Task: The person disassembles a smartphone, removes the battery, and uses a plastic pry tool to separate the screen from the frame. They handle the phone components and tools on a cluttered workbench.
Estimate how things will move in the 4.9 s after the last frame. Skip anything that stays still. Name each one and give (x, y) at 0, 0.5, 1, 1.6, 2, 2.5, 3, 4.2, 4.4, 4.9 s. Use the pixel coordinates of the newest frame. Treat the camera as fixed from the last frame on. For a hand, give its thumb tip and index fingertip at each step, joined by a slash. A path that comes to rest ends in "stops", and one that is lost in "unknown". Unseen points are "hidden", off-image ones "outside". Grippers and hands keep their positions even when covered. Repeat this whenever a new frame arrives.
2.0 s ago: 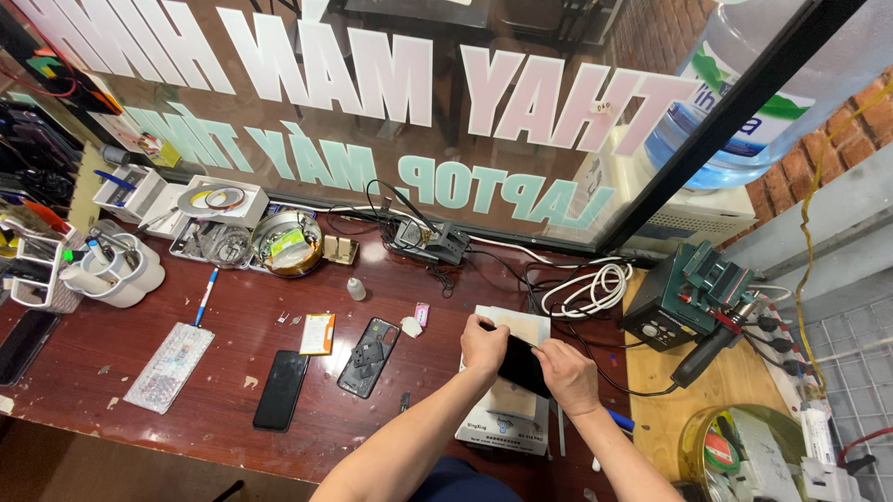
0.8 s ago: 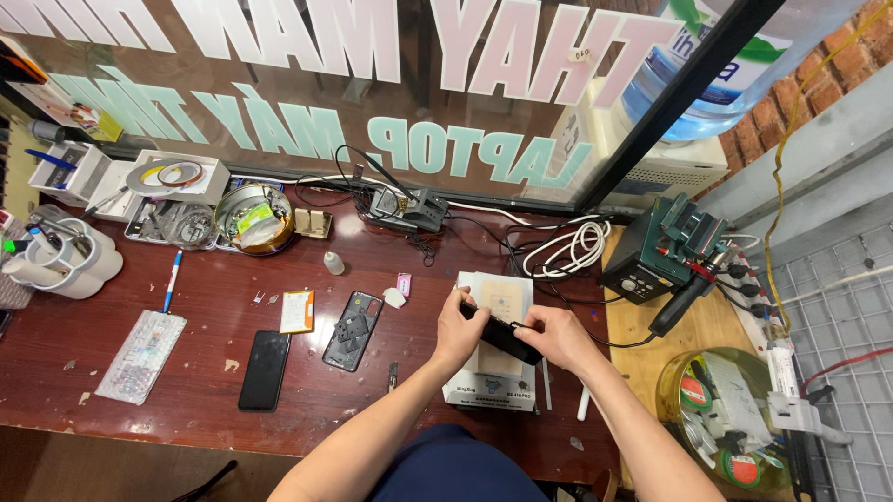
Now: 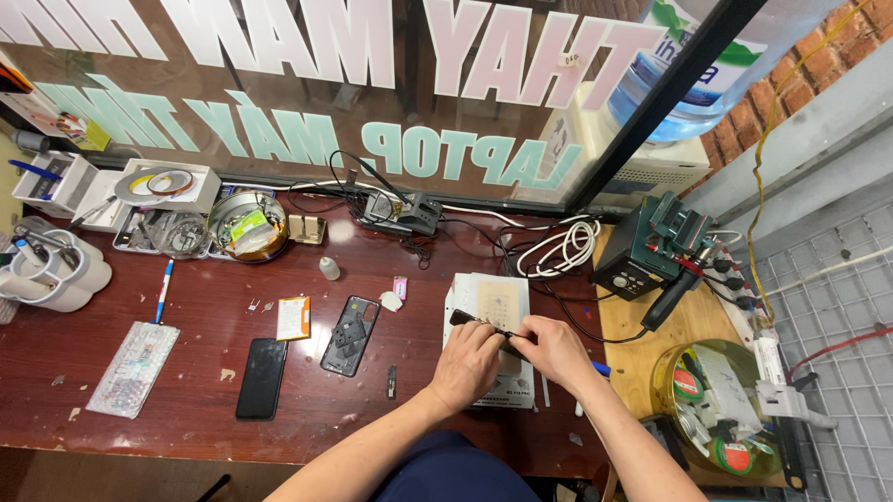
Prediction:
thin flat pry tool: (546, 389) (546, 389) (546, 389) (546, 389) (550, 373) (555, 354) (572, 340) (572, 334) stops
right hand: (514, 341)/(525, 338) (514, 341)/(523, 338) (549, 316)/(557, 317) (555, 376)/(563, 371) (547, 376)/(544, 374) (545, 373)/(548, 367) (544, 348)/(541, 341) (535, 340)/(536, 342) stops

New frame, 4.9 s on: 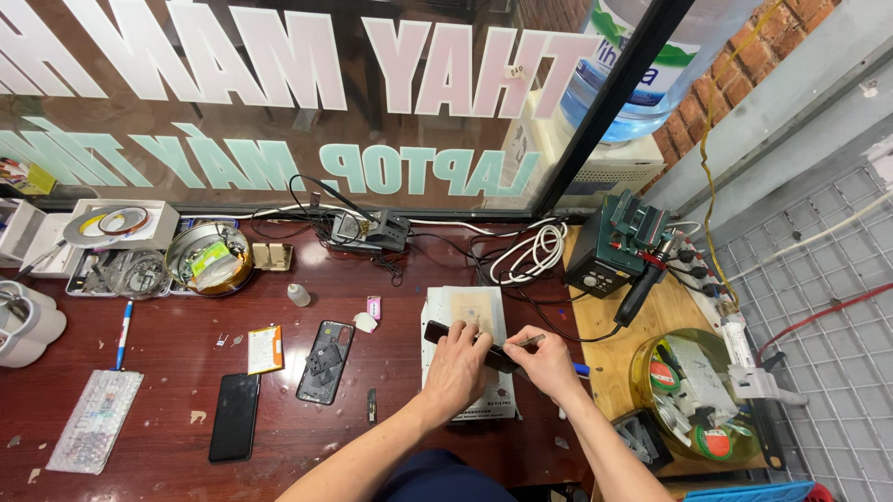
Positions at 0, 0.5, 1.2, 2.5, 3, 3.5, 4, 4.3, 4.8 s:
phone mid-frame chassis: (480, 349) (480, 348) (464, 341) (467, 338) (464, 334) (471, 316) (484, 311) stops
phone screen panel with flex cable: (477, 350) (478, 349) (459, 341) (455, 335) (457, 336) (441, 332) stops
thin flat pry tool: (530, 340) (528, 337) (486, 343) (482, 317) hidden hidden hidden (512, 308) (511, 312)
left hand: (478, 368)/(486, 344) (481, 368)/(486, 340) (459, 334)/(438, 315) (469, 328)/(443, 283) (454, 327)/(433, 276) (440, 319)/(439, 290) (438, 319)/(447, 306) stops
right hand: (507, 347)/(508, 348) (503, 344)/(505, 345) (478, 346)/(475, 337) (469, 314)/(467, 307) (461, 341)/(462, 329) (482, 319)/(484, 328) (501, 308)/(503, 313) (506, 308)/(507, 323) (501, 310)/(490, 320)

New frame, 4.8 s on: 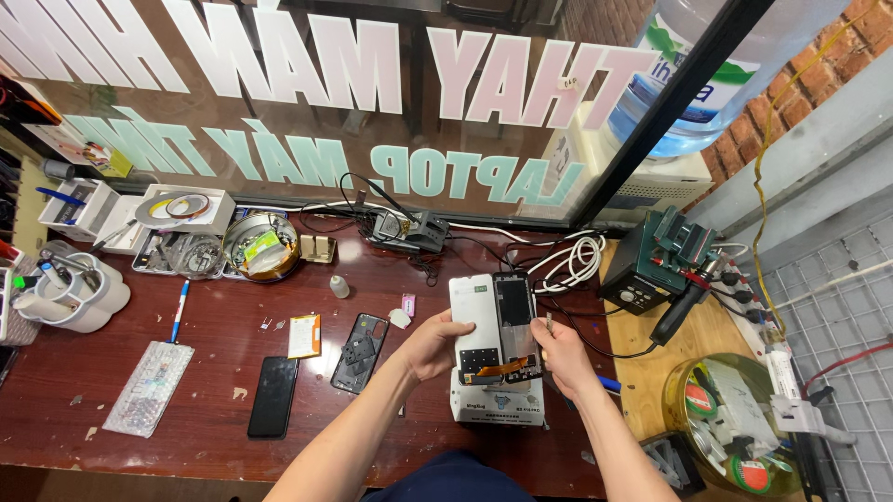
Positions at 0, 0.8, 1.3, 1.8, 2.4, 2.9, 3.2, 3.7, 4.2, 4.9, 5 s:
phone mid-frame chassis: (518, 326) (528, 320) (530, 319) (465, 332) (446, 340) (425, 341) (422, 340) (451, 343) (482, 348) (495, 351) (495, 351)
phone screen panel with flex cable: (476, 329) (463, 310) (388, 321) (330, 356) (273, 355) (233, 364) (222, 375) stops
thin flat pry tool: (548, 322) hidden hidden hidden hidden hidden (452, 339) (493, 338) (536, 345) (546, 348) (548, 349)
left hand: (473, 326)/(485, 312) (473, 317)/(476, 306) (383, 325)/(380, 311) (318, 362)/(320, 351) (259, 353)/(264, 338) (217, 361)/(223, 346) (253, 326)/(250, 316) (434, 332)/(444, 327) (465, 336)/(475, 331) (477, 336)/(487, 334) (479, 337)/(488, 334)
right hand: (536, 320)/(523, 329) (524, 314)/(532, 315) (539, 309)/(531, 305) (470, 338)/(478, 340) (454, 338)/(460, 343) (430, 338)/(434, 344) (428, 341)/(433, 348) (464, 346)/(467, 342) (509, 346)/(508, 346) unknown

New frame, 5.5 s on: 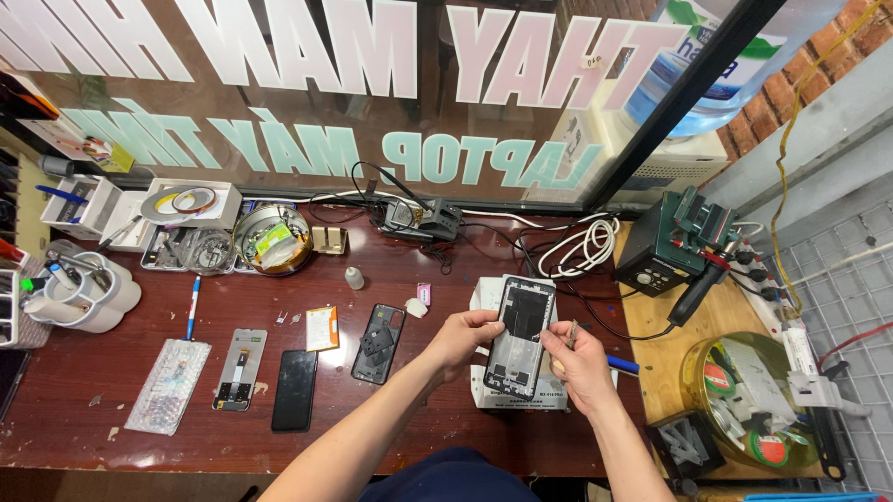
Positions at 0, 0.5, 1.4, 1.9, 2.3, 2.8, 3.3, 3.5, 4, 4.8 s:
phone screen panel with flex cable: (240, 370) (240, 370) (240, 370) (240, 370) (241, 356) (264, 340) (233, 342) (238, 344) (255, 345) (283, 361)
thin flat pry tool: (572, 333) (573, 330) hidden hidden hidden hidden (416, 396) stops
left hand: (501, 325)/(510, 322) (506, 332)/(500, 317) (479, 331)/(476, 328) (324, 366)/(316, 359) (259, 371)/(228, 358) (259, 351)/(254, 349) (248, 346)/(250, 336) (250, 348)/(250, 339) (255, 352)/(256, 343) (267, 365)/(271, 353)
right hand: (545, 335)/(543, 335) (549, 329)/(549, 332) (550, 314)/(537, 319) (435, 366)/(428, 360) (387, 396)/(387, 386) (323, 358)/(328, 347) (254, 336)/(253, 325) (257, 341)/(255, 330) (274, 331)/(274, 327) (309, 338)/(310, 342)

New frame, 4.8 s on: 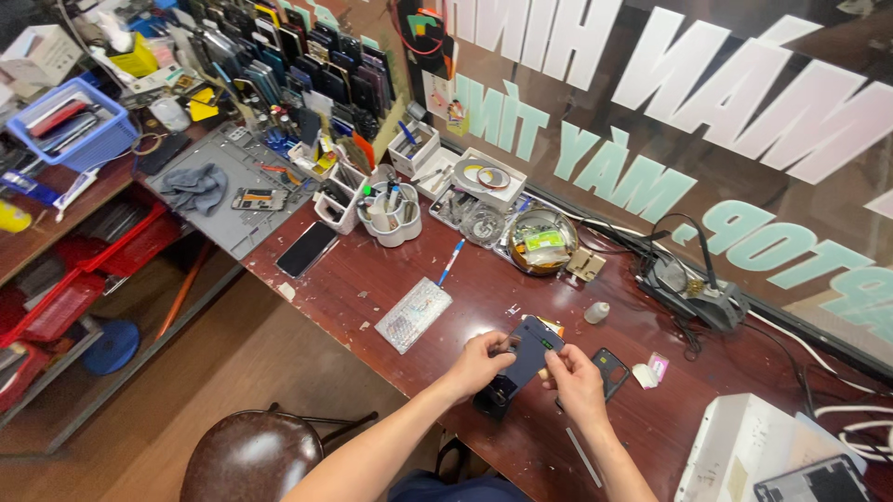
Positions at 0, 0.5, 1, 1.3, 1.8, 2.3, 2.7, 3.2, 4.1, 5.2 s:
phone mid-frame chassis: (812, 484) (812, 484) (812, 484) (812, 484) (812, 484) (812, 484) (812, 484) (812, 484) outside (854, 498)
phone screen panel with flex cable: (520, 360) (469, 348) stops
black electric glue remover tool: hidden hidden hidden hidden (321, 176) (420, 233) (561, 376) (668, 494) outside outside
left hand: (513, 357)/(517, 347) (459, 342)/(465, 331) (463, 311)/(457, 314) (369, 220)/(369, 222) (330, 178)/(317, 174) (423, 224)/(419, 215) (565, 374)/(564, 361) (677, 485)/(666, 471) (729, 492)/(727, 495) (817, 437)/(875, 498)
right hand: (552, 355)/(547, 358) (536, 361)/(533, 353) (504, 317)/(503, 327) (436, 276)/(437, 273) (427, 266)/(429, 264) (439, 273)/(465, 247) (548, 388)/(569, 364) (665, 499)/(671, 480) outside outside

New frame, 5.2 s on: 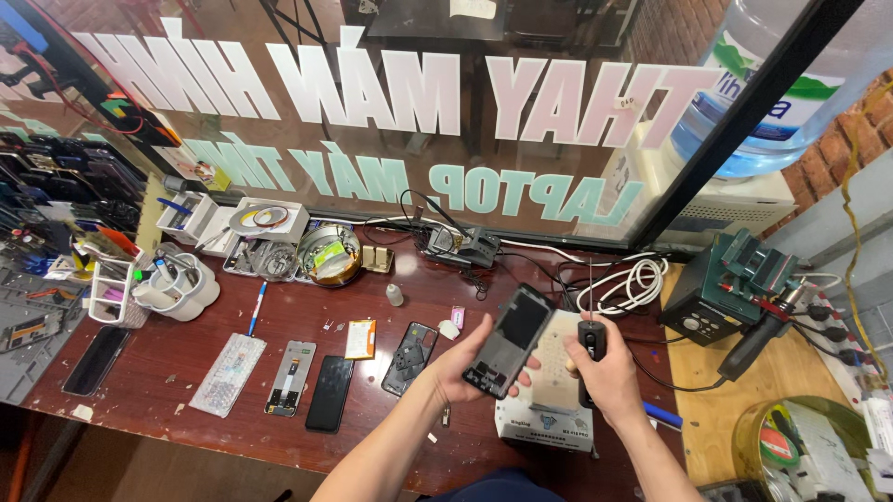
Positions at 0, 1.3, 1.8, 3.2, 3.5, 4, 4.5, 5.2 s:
phone mid-frame chassis: (508, 342) (454, 277) (454, 279) (454, 280) (455, 281) (477, 295) (510, 322) (530, 353)
black electric glue remover tool: (590, 351) (527, 427) (521, 431) (541, 425) (538, 428) (553, 418) (579, 433) (588, 463)
left hand: (487, 311)/(536, 335) (416, 281)/(477, 272) (417, 284)/(478, 273) (418, 278)/(475, 278) (419, 278)/(477, 278) (463, 265)/(496, 294) (503, 296)/(522, 326) (513, 335)/(521, 357)
right hand: (567, 342)/(578, 319) (505, 388)/(494, 356) (498, 392)/(485, 359) (519, 387)/(509, 354) (515, 390)/(505, 357) (522, 385)/(506, 350) (553, 403)/(539, 369) (567, 429)/(557, 395)

